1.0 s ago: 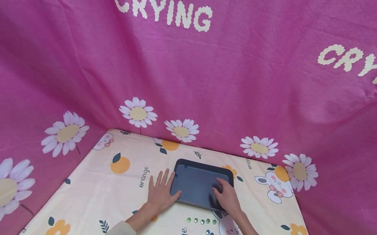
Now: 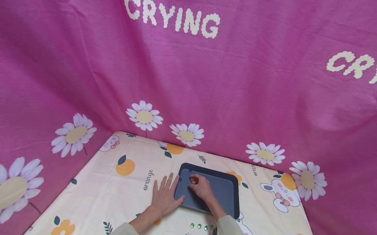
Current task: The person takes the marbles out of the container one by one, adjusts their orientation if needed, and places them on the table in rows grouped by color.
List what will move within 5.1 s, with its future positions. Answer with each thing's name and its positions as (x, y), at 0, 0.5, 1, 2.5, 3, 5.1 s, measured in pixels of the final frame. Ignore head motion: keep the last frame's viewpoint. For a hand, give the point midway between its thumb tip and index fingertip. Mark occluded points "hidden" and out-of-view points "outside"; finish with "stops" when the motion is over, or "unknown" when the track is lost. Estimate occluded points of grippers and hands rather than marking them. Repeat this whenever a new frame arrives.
blue glass marble: (181, 180) (181, 180) (181, 177) (199, 194) (201, 211) hidden
right hand: (192, 178) (184, 175) (183, 176) (201, 190) (202, 208) unknown

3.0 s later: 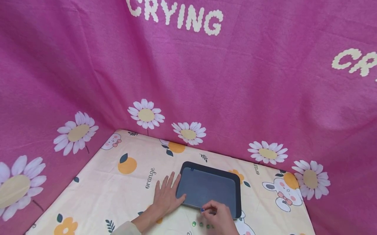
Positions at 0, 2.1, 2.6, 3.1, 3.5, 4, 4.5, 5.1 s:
blue glass marble: (203, 210) hidden hidden hidden (205, 230) stops

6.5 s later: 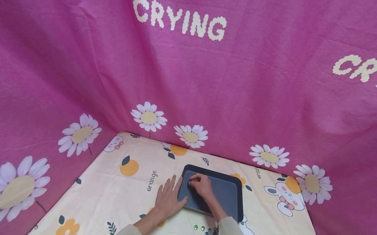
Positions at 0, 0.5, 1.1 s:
blue glass marble: (190, 181) (193, 188) hidden

